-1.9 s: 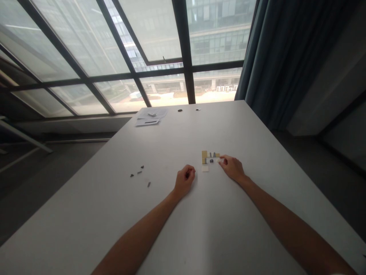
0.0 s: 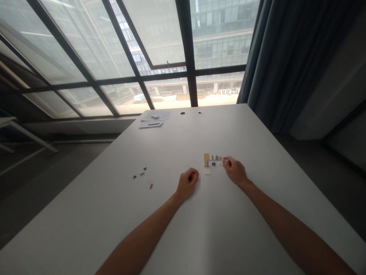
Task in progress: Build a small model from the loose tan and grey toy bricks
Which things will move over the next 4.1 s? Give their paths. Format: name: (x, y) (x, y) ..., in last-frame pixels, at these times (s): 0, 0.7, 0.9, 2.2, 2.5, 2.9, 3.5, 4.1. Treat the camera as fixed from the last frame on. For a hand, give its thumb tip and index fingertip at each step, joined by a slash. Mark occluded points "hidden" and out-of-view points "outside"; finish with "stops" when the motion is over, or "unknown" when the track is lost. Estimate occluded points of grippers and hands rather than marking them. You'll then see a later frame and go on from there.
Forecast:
left hand: (197, 175)/(197, 178) (197, 175)/(198, 177) (197, 175)/(198, 178) (200, 177)/(202, 179) (202, 179)/(203, 180) (201, 179)/(203, 181) (172, 175)/(174, 175) (149, 189)/(149, 186)
right hand: (224, 162)/(223, 160) (225, 161)/(224, 160) (225, 160)/(224, 160) (211, 193)/(214, 196) (210, 192)/(214, 196) (208, 191)/(211, 194) stops

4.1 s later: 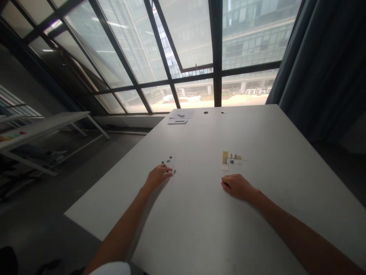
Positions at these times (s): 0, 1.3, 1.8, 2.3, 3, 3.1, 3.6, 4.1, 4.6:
narrow grey brick: (174, 172) (223, 174) (223, 173) (223, 173) (223, 173) (223, 173) (223, 173) (232, 168) (233, 167)
left hand: (172, 174)/(172, 172) (220, 174)/(221, 174) (220, 175)/(221, 174) (219, 174)/(221, 173) (220, 174)/(221, 173) (220, 174)/(221, 173) (220, 174)/(222, 173) (218, 171)/(221, 170) (217, 170)/(221, 171)
right hand: (223, 183)/(227, 188) (227, 174)/(225, 174) (227, 174)/(226, 175) (227, 175)/(225, 175) (227, 174)/(225, 176) (227, 174)/(225, 175) (227, 174)/(225, 175) (232, 168)/(231, 169) (236, 168)/(234, 169)

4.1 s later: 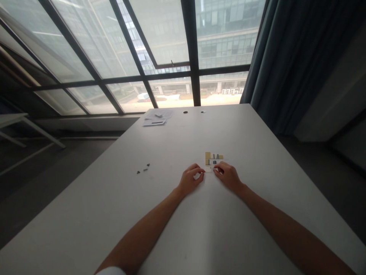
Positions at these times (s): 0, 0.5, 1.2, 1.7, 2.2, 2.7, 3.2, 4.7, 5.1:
right hand: (216, 169)/(215, 170) (219, 168)/(218, 169) (219, 169)/(218, 169) (219, 168)/(218, 169) (219, 168)/(218, 169) (221, 168)/(219, 171) (220, 168)/(219, 171) (211, 186)/(214, 190) (211, 186)/(215, 189)

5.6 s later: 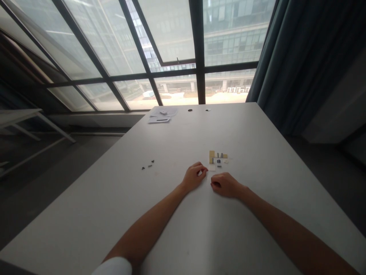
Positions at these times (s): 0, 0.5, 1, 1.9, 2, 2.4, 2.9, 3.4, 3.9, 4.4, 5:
narrow grey brick: (150, 166) (150, 166) (150, 166) (152, 167) (152, 167) (157, 166) (205, 174) (209, 178) (209, 178) (209, 177) (216, 173)
left hand: (205, 171)/(208, 173) (182, 151)/(185, 151) (151, 165)/(149, 164) unknown
right hand: (214, 185)/(219, 188) (214, 184)/(219, 188) (214, 184)/(220, 188) (214, 184)/(219, 188) (214, 184)/(219, 188) (214, 184)/(219, 188) (213, 179)/(213, 179) (212, 178)/(211, 179) (213, 178)/(212, 179) (213, 178)/(212, 179) (217, 174)/(216, 175)

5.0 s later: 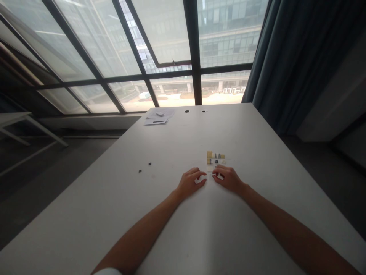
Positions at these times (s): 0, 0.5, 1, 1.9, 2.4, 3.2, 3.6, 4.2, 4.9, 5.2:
narrow grey brick: (214, 174) (223, 165) (218, 170) stops
right hand: (215, 175)/(214, 176) (223, 166)/(222, 167) (221, 171)/(221, 172) stops

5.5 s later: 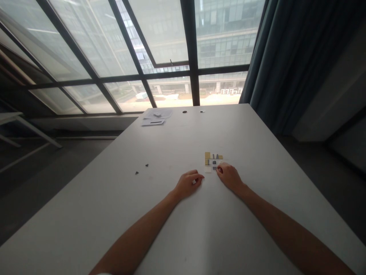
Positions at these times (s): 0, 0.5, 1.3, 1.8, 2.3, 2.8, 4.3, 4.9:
right hand: (218, 169)/(218, 172) (218, 169)/(218, 172) (218, 169)/(218, 171) (218, 169)/(218, 172) (217, 169)/(218, 172) (216, 169)/(218, 170) (210, 188)/(213, 192) (210, 188)/(214, 192)

